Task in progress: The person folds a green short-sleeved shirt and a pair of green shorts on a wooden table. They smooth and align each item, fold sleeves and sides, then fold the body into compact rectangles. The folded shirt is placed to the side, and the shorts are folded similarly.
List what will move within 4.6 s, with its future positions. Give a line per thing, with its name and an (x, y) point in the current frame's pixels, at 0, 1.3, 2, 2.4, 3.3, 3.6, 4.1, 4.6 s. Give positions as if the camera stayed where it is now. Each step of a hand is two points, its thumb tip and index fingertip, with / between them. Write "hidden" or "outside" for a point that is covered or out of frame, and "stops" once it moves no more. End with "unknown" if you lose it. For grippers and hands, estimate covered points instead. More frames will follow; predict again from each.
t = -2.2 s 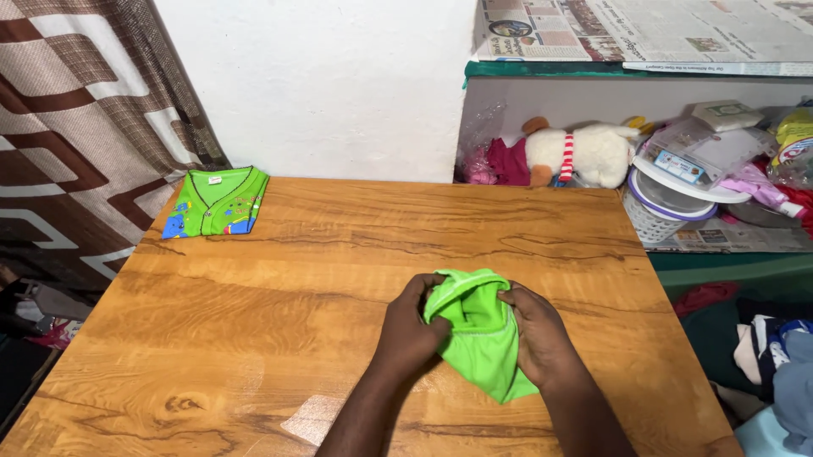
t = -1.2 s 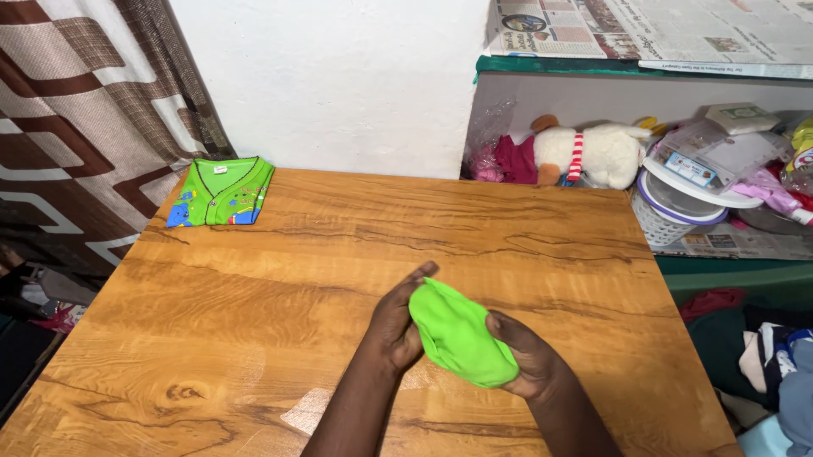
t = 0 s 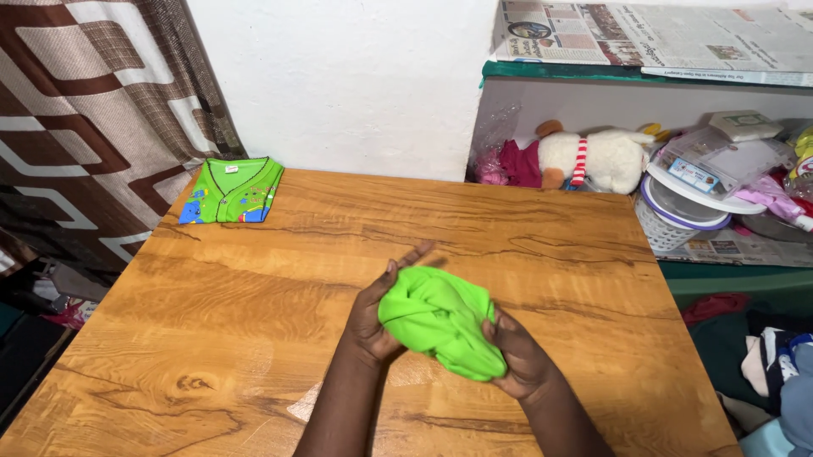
green shorts: (441, 320) (458, 324) (468, 306) (468, 308) (441, 295) (446, 291) (451, 306) (452, 294)
left hand: (392, 264)/(431, 256) (432, 290)/(441, 247) (414, 269)/(405, 238) (404, 288)/(379, 232) (407, 288)/(382, 251) (402, 297)/(370, 243) (420, 321)/(414, 266) (406, 320)/(410, 275)
right hand: (491, 320)/(451, 298) (488, 294)/(483, 303) (524, 284)/(533, 254) (550, 281)/(540, 260) (484, 309)/(495, 288) (487, 331)/(507, 269) (474, 340)/(485, 315) (476, 312)/(473, 286)

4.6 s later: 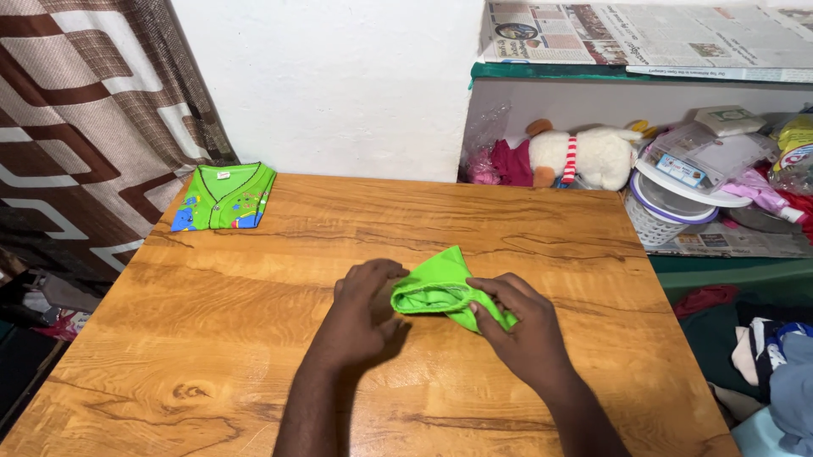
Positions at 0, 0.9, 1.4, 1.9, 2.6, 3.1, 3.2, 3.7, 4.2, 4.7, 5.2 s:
green shorts: (447, 292) (483, 356) (474, 360) (484, 355) (454, 324) (466, 315) (463, 314) (454, 309) stops
left hand: (402, 319)/(405, 274) (406, 298)/(413, 300) (429, 332)/(439, 297) (439, 324)/(447, 295) (405, 292)/(387, 287) (439, 309)/(435, 283) (438, 306)/(433, 281) (434, 303)/(422, 277) stops
right hand: (471, 309)/(468, 283) (542, 293)/(539, 288) (496, 315)/(498, 302) (511, 291)/(514, 280) (489, 344)/(502, 331) (491, 343)/(503, 336) (496, 343)/(503, 336) (498, 327)/(505, 320) (510, 330)/(513, 308) (459, 362)/(466, 338) (476, 351)/(481, 338)

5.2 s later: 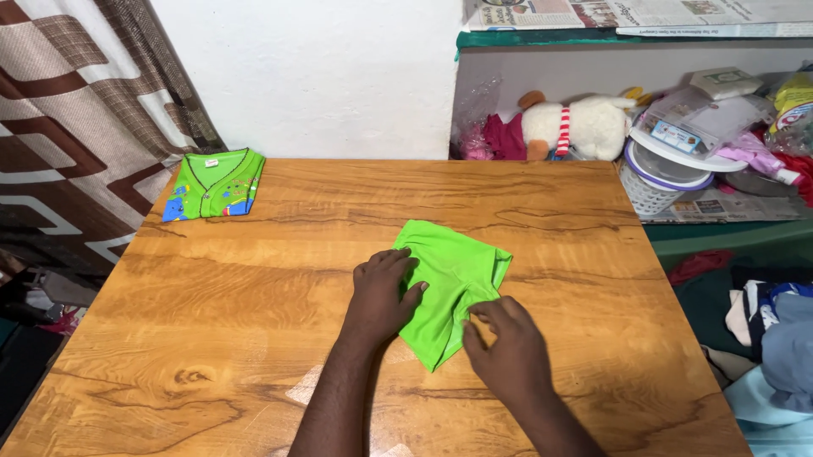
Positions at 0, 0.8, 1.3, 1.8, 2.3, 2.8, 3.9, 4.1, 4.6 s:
green shorts: (447, 283) (449, 286) (448, 286) (454, 288) (444, 279) (443, 308) (448, 322) stops
left hand: (424, 287)/(412, 263) (423, 285)/(414, 262) (422, 285)/(413, 262) (437, 298)/(422, 257) (481, 361)/(474, 330) (424, 388)/(430, 375) (460, 407)/(465, 386) (450, 371)/(447, 346) (425, 402)/(388, 280)
right hand: (469, 327)/(474, 314) (499, 320)/(502, 314) (489, 318)/(487, 305) (510, 300)/(512, 288) (502, 304)/(505, 284) (500, 347)/(498, 341) (490, 373)/(481, 363) (489, 337)/(484, 323) (459, 347)/(488, 275)

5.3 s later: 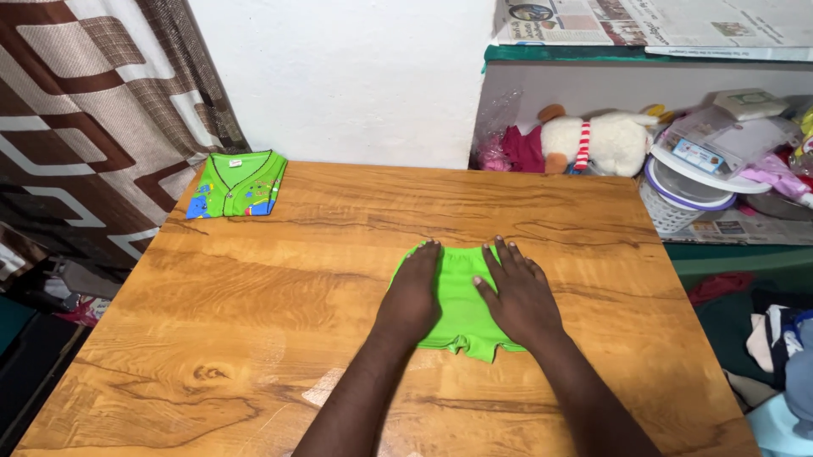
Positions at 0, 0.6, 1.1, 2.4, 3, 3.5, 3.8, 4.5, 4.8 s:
green shorts: (459, 302) (462, 295) (471, 299) (470, 301) (482, 307) (480, 304) (487, 279) (487, 285) (485, 291)
left hand: (431, 284)/(433, 247) (476, 332)/(437, 250) (474, 307)/(461, 277) (450, 302)/(425, 302) (436, 308)/(437, 296) (404, 328)/(425, 318) (428, 304)/(439, 289) (425, 270)/(431, 271) (432, 268)/(425, 246)
right hand: (474, 284)/(488, 245) (464, 301)/(490, 248) (483, 282)/(496, 249) (498, 274)/(524, 248) (529, 313)/(523, 292) (503, 333)/(507, 325) (471, 373)/(477, 323) (538, 284)/(530, 289) (529, 272)/(528, 266)

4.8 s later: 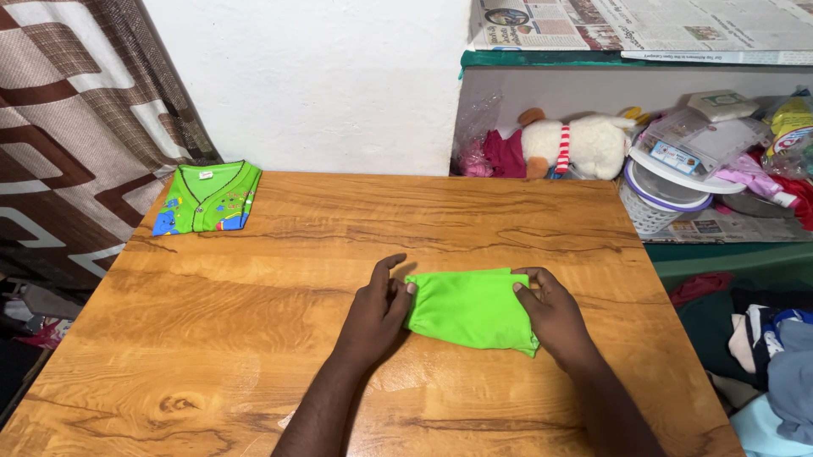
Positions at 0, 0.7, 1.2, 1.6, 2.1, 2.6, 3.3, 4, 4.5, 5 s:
green shorts: (470, 307) (464, 302) (471, 303) (457, 304) (473, 304) (467, 301) (464, 312) (455, 302) stops
left hand: (412, 287)/(405, 263) (422, 303)/(396, 253) (448, 318)/(436, 283) (459, 335)/(430, 272) (468, 327)/(448, 274) (464, 331)/(438, 276) (438, 309)/(432, 276) (499, 374)/(496, 351) (505, 368)/(498, 358) (502, 368)/(499, 357)
right hand: (515, 285)/(513, 278) (506, 302)/(500, 269) (503, 296)/(506, 279) (469, 315)/(480, 272) (536, 308)/(550, 323) (514, 323)/(519, 322) (516, 360)/(518, 336) (512, 345)/(511, 323) (514, 333)/(512, 321) (520, 328)/(514, 340)

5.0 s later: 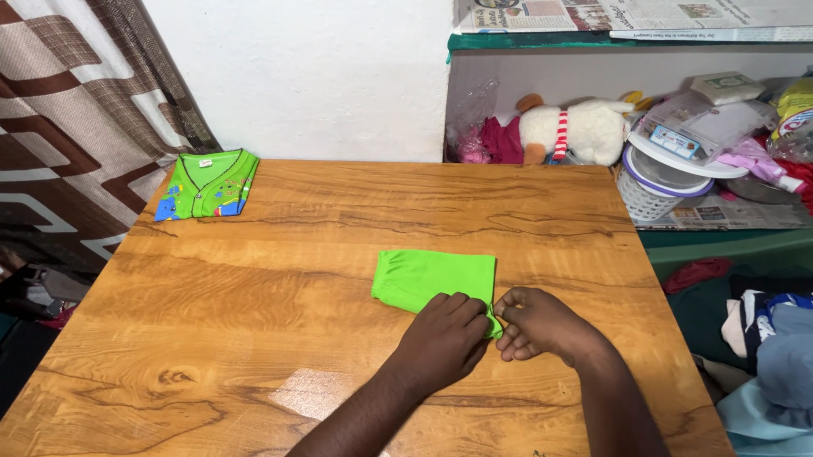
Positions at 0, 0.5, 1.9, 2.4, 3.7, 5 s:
green shorts: (437, 279) (436, 279) (452, 298) (437, 292) (434, 278) (422, 276)
left hand: (483, 342)/(480, 332) (489, 351)/(476, 330) (469, 326)/(435, 262) (443, 302)/(405, 251) (470, 335)/(461, 307) (450, 302)/(450, 288)
right hand: (503, 306)/(498, 318) (495, 323)/(499, 312) (479, 293)/(468, 268) (456, 334)/(457, 272) (481, 315)/(480, 307) (457, 301)/(480, 286)

